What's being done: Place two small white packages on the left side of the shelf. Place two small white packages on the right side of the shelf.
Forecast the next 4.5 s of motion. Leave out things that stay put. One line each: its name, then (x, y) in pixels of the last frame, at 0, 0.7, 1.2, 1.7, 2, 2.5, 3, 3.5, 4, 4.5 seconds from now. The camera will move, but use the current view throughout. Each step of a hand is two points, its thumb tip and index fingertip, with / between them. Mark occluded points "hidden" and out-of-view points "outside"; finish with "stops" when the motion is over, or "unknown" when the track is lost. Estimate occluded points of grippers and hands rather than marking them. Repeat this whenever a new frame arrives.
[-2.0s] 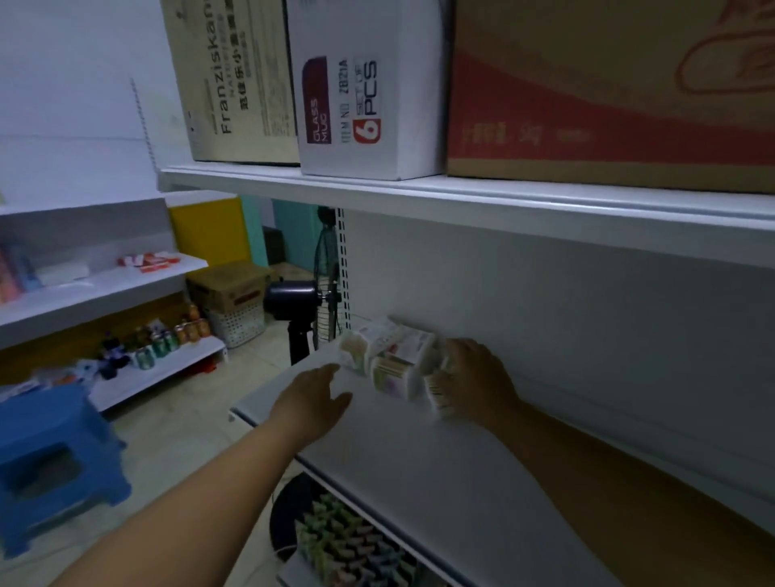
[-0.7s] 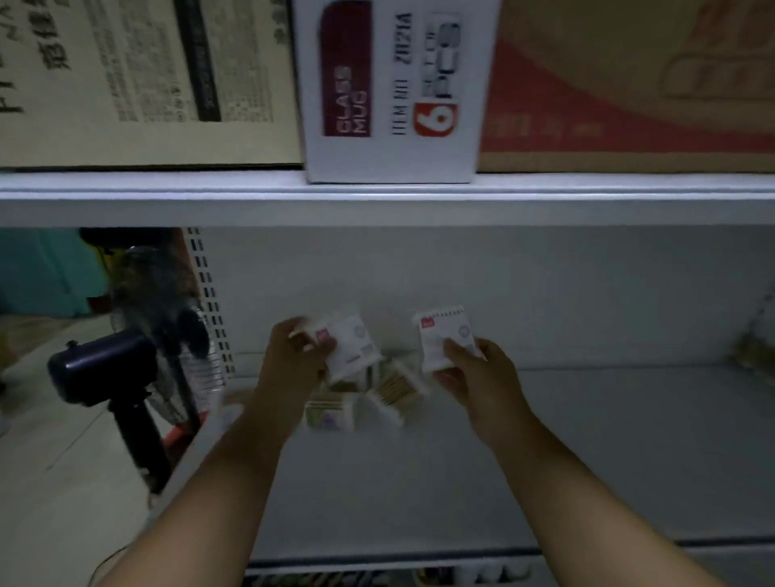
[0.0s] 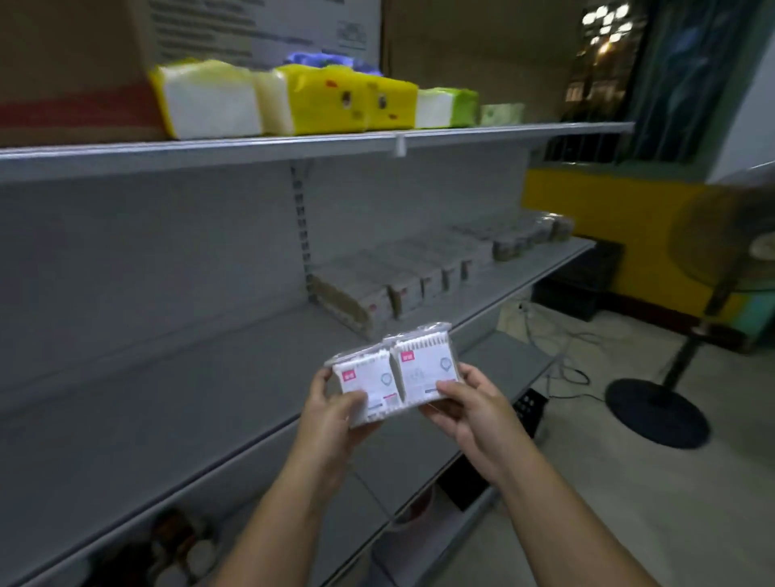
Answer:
white cotton swab packet with red logo: (367, 385) (495, 291) (473, 279) (460, 286) (416, 301) (388, 311) hidden hidden hidden hidden
white cotton swab packet with red logo: (425, 366) (539, 280) (495, 261) stops
left hand: (361, 398)/(347, 360) (492, 287)/(482, 271) (472, 279)/(462, 264) (461, 286)/(442, 277) (413, 306)/(409, 294) (390, 319)/(364, 310) (105, 471)/(34, 471) outside outside outside
right hand: (434, 385)/(433, 367) (542, 293)/(542, 280) (500, 267)/(503, 267) (499, 257)/(502, 251) (444, 277)/(438, 268) (387, 295)/(379, 281) (178, 428)/(131, 399) outside outside outside

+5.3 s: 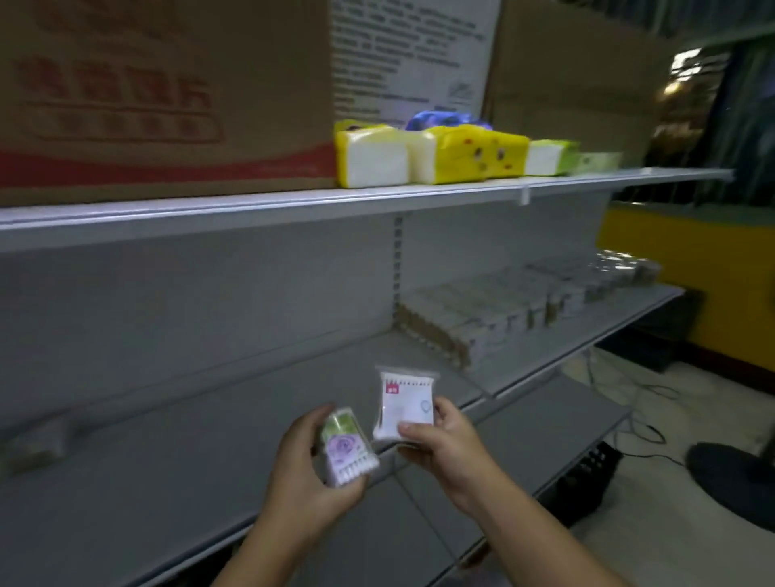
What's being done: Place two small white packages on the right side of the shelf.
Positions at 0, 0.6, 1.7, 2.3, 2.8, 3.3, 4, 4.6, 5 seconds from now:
white cotton swab packet with red logo: (404, 405) (532, 353) hidden hidden hidden hidden (502, 337) stops
heart-shaped cotton swab tub: (346, 447) (482, 365) (600, 288) (655, 286) (647, 271) (646, 270) stops
left hand: (368, 481)/(342, 410) (504, 388)/(479, 342) (617, 291)/(583, 273) (658, 291)/(649, 283) (645, 276)/(639, 276) (651, 276)/(644, 273) (560, 300)/(525, 279) (394, 533)/(318, 533) (180, 558)/(98, 562)
right hand: (395, 430)/(402, 405) (528, 366)/(534, 350) (611, 297)/(605, 267) (647, 299)/(655, 289) (636, 279)/(648, 276) (642, 281)/(646, 277) (585, 307)/(562, 284) (421, 448)/(378, 425) (242, 471)/(208, 447)

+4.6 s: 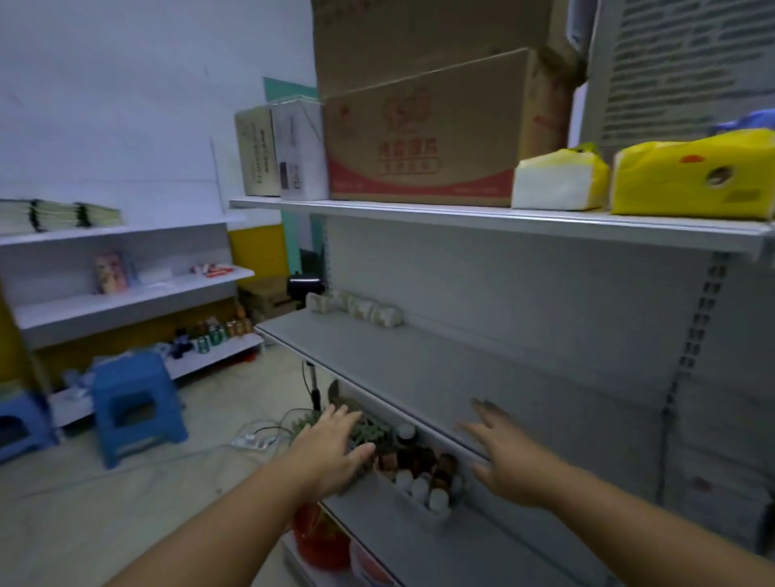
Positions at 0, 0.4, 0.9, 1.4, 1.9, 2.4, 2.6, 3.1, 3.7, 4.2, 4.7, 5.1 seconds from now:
heart-shaped cotton swab tub: (318, 303) (318, 303) (318, 303) (318, 303) (322, 305) (447, 419) (557, 523) outside hidden hidden hidden hidden
heart-shaped cotton swab tub: (387, 316) (387, 316) (387, 316) (386, 318) (385, 323) (481, 443) outside hidden hidden hidden hidden hidden
left hand: (374, 438)/(361, 402) (346, 372)/(338, 352) (300, 325)/(301, 309) (317, 305)/(316, 296) (320, 303)/(321, 295) (457, 398)/(464, 395) (546, 529)/(597, 504) outside unknown
right hand: (461, 452)/(454, 408) (402, 376)/(404, 355) (370, 318)/(397, 313) (375, 323)/(397, 314) (380, 326)/(398, 313) (492, 434)/(478, 417) (679, 572)/(625, 538) unknown

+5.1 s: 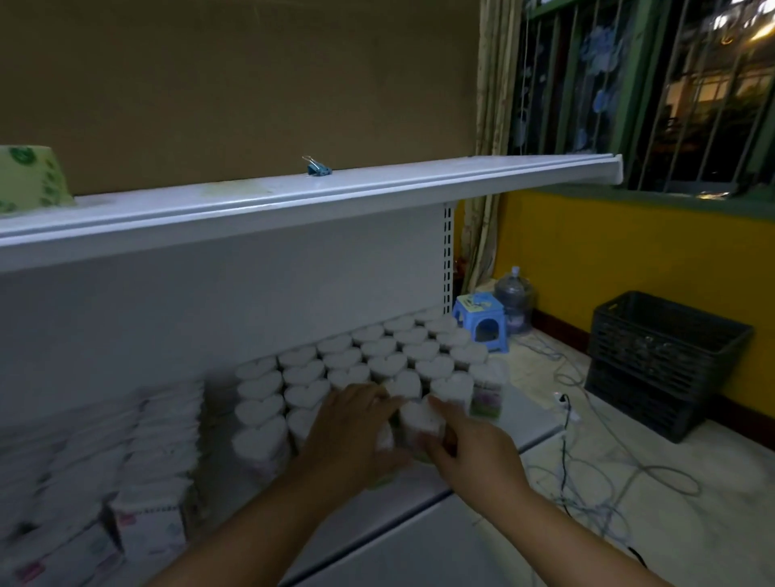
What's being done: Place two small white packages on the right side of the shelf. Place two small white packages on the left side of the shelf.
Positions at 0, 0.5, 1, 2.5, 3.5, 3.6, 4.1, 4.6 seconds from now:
left hand: (419, 453)/(408, 387) (417, 404)/(411, 385) (415, 413)/(398, 371) (21, 473)/(33, 409) unknown
right hand: (418, 428)/(428, 381) (418, 430)/(425, 385) (412, 427)/(423, 382) (166, 483)/(170, 409) unknown

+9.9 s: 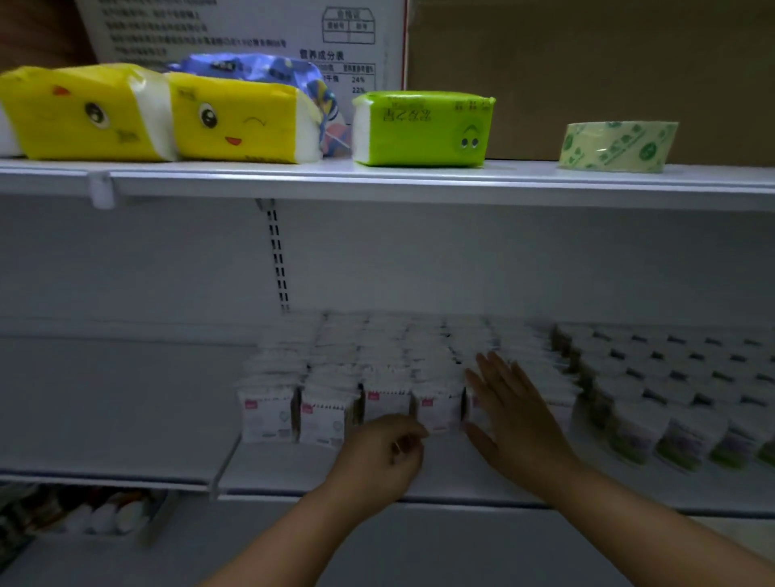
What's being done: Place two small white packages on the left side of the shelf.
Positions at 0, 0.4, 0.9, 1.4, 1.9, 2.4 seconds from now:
left hand: (420, 438)/(429, 430) (275, 440)/(229, 365) (281, 415)/(255, 359) (251, 395)/(216, 353) (387, 412)/(392, 356) (382, 408)/(374, 386)
right hand: (458, 409)/(473, 378) (312, 426)/(312, 360) (317, 413)/(320, 354) (327, 437)/(343, 355) (420, 409)/(426, 359) (424, 431)/(437, 376)

